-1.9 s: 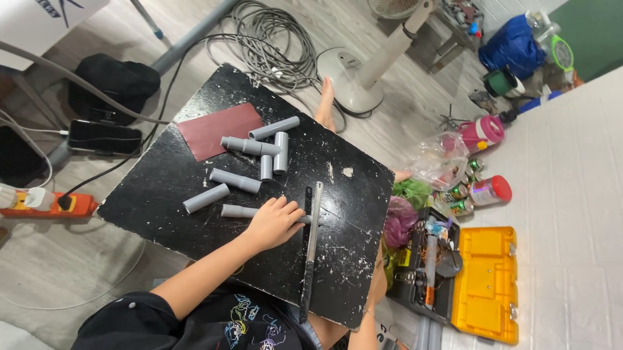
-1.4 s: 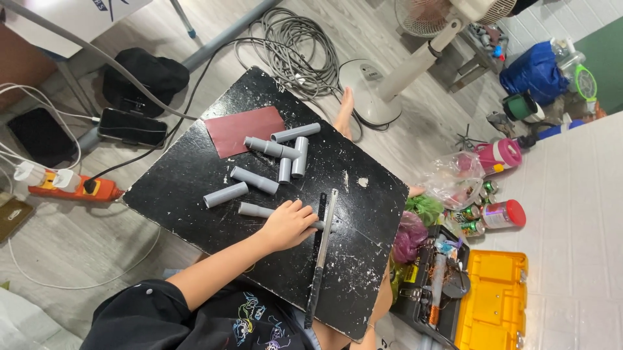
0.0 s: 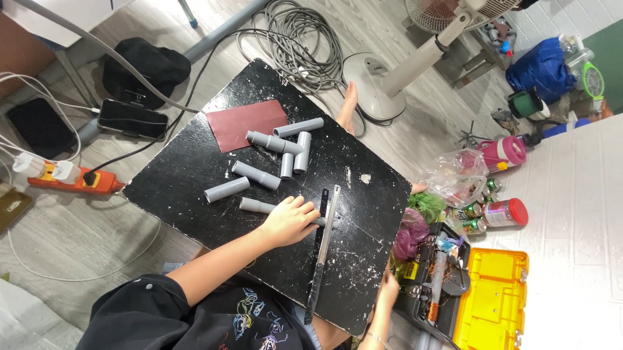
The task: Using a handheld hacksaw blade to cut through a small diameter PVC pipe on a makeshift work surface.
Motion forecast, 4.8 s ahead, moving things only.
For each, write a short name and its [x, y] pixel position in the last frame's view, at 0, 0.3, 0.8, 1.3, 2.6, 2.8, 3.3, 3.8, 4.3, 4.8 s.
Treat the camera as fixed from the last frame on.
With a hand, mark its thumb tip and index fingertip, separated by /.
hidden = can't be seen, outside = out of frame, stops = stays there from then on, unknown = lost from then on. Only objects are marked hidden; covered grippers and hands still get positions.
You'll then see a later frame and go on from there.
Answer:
hacksaw blade with black handle: [324, 251] [324, 251] [322, 252] [323, 252] [323, 241] [324, 241] [321, 253] [321, 264] [325, 234] [326, 232]
right hand: [385, 272]/[382, 272] [354, 288]/[355, 284] [309, 278]/[316, 275] [313, 275]/[312, 267] [314, 268]/[311, 271] [314, 268]/[311, 272] [311, 282]/[307, 286] [315, 296]/[308, 300] [318, 255]/[313, 264] [317, 255]/[312, 259]

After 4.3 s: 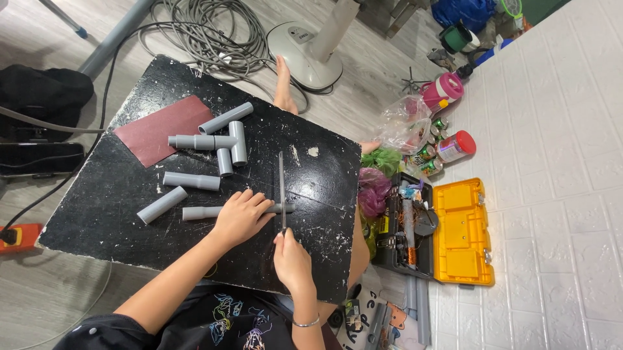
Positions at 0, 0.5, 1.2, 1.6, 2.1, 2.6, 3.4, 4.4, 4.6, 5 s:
hacksaw blade with black handle: [283, 214] [284, 212] [282, 212] [282, 212] [282, 212] [282, 211] [283, 212] [286, 247] [287, 248] [283, 221]
right hand: [281, 237]/[279, 247] [279, 237]/[277, 243] [281, 243]/[274, 237] [282, 243]/[274, 237] [281, 243]/[274, 238] [281, 243]/[275, 238] [285, 239]/[274, 238] [287, 286]/[286, 296] [290, 284]/[286, 295] [284, 252]/[282, 262]

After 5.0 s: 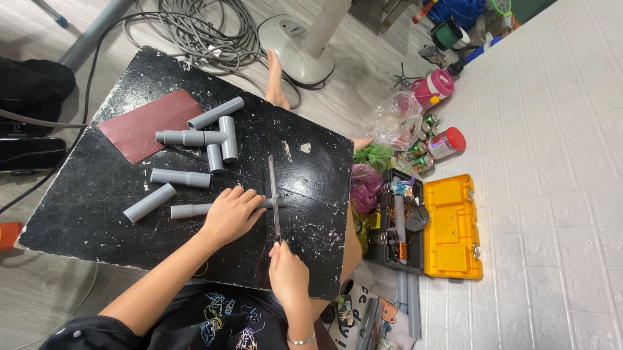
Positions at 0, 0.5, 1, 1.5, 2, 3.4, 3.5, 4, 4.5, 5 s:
hacksaw blade with black handle: [275, 218] [273, 203] [273, 199] [275, 231] [274, 228] [278, 243] [278, 245] [277, 240] [275, 214] [275, 208]
right hand: [277, 249]/[275, 259] [274, 229]/[272, 246] [274, 227]/[273, 235] [276, 265]/[274, 278] [274, 261]/[272, 273] [279, 278]/[278, 294] [280, 280]/[278, 297] [280, 272]/[279, 289] [275, 245]/[277, 259] [272, 237]/[273, 252]

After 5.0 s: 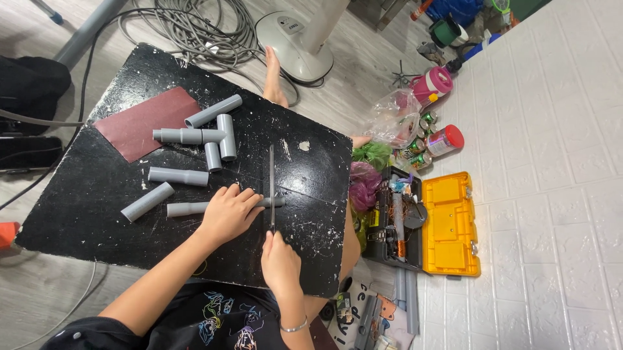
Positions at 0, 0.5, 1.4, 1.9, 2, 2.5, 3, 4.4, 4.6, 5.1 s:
hacksaw blade with black handle: [273, 207] [275, 236] [271, 203] [271, 218] [271, 228] [272, 215] [271, 200] [273, 236] [273, 225] [272, 219]
right hand: [270, 236]/[271, 252] [273, 270]/[271, 286] [271, 229]/[268, 248] [268, 251]/[269, 266] [268, 260]/[268, 277] [272, 244]/[274, 259] [269, 227]/[266, 246] [273, 272]/[269, 288] [272, 256]/[271, 272] [270, 250]/[270, 265]

